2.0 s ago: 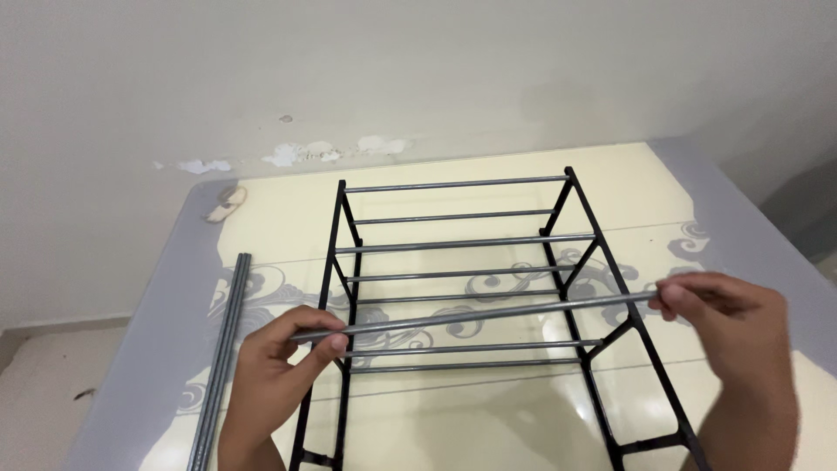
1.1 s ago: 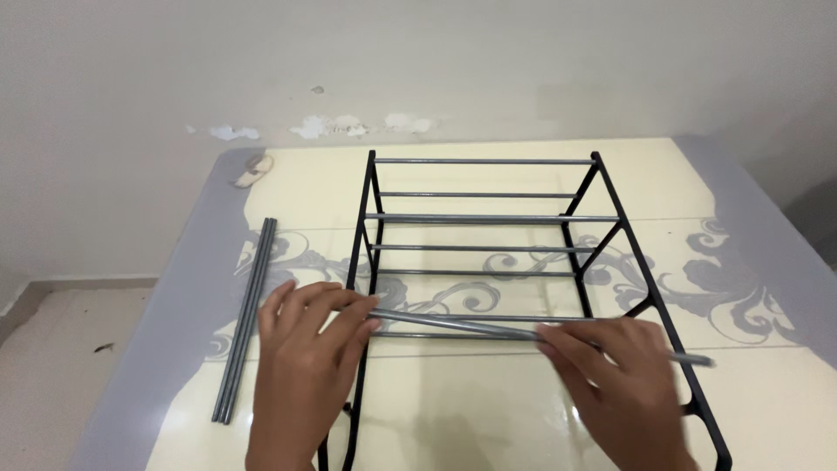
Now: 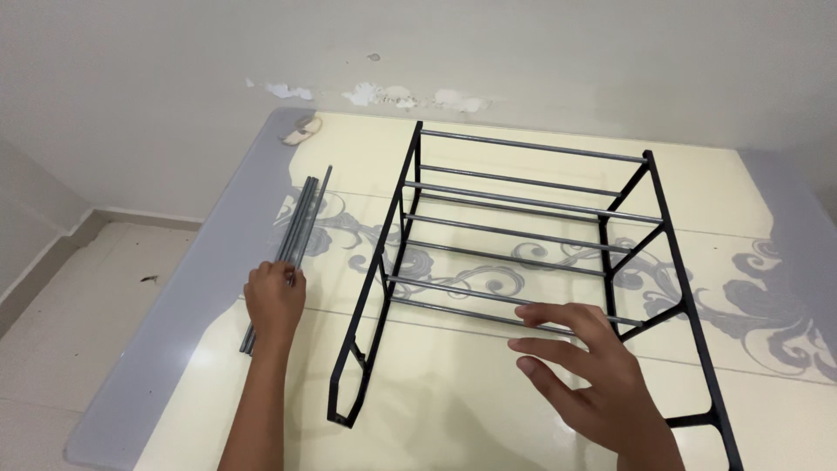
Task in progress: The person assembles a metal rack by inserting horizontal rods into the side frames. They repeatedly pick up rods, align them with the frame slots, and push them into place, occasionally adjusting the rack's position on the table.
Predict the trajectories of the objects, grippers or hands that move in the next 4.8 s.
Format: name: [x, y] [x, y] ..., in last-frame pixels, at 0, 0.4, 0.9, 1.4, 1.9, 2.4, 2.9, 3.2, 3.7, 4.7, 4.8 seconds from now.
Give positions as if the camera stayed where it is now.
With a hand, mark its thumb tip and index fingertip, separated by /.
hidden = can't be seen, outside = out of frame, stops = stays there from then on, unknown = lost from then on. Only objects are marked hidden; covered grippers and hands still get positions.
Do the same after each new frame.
gray metal rod: [303, 249] [291, 265] stops
gray metal rod: [513, 301] [513, 301] [513, 301] [513, 301] [513, 301] [513, 301] [525, 307] stops
black-framed metal rack: [510, 258] [510, 258] [510, 258] [510, 258] [510, 258] [510, 258] [523, 263] [521, 264] [523, 266] stops
left hand: [298, 272]/[291, 270] [297, 280]/[289, 275] [298, 278]/[289, 273] [290, 277]/[273, 259] [340, 278]/[335, 259] [381, 299]/[387, 293] [404, 318]/[413, 309] [403, 318]/[408, 308] [404, 318]/[408, 309] [404, 319]/[408, 311] [398, 321]/[404, 318]
right hand: [520, 362]/[514, 342] [524, 356]/[517, 335] [526, 357]/[522, 336] [537, 350]/[530, 330] [537, 332]/[533, 316] [487, 328]/[483, 290] [452, 324]/[452, 300] [410, 317]/[412, 299] [408, 314]/[415, 305] [436, 302]/[445, 276] [479, 292]/[489, 267]

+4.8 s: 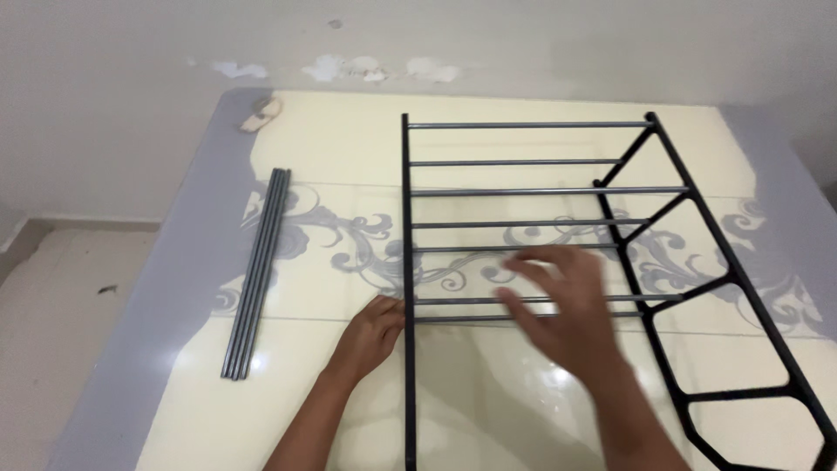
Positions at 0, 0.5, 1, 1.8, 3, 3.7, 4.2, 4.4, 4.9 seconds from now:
gray metal rod: [547, 300] [547, 300] [547, 300] [541, 316] [533, 318] [514, 308] [560, 298] [570, 286] [521, 118]
left hand: [398, 323]/[405, 319] [384, 302]/[382, 298] [461, 262]/[462, 240] [498, 317]/[500, 304] [514, 330]/[508, 317] [479, 310]/[493, 304] [532, 305]/[522, 298] [525, 297]/[522, 288] [505, 251]/[491, 240]
right hand: [498, 293]/[508, 266] [814, 305]/[803, 304] [666, 324]/[654, 308] [656, 337]/[657, 328] [653, 336]/[652, 331] [654, 336]/[657, 327] [663, 334]/[670, 315] [706, 325]/[706, 311] outside

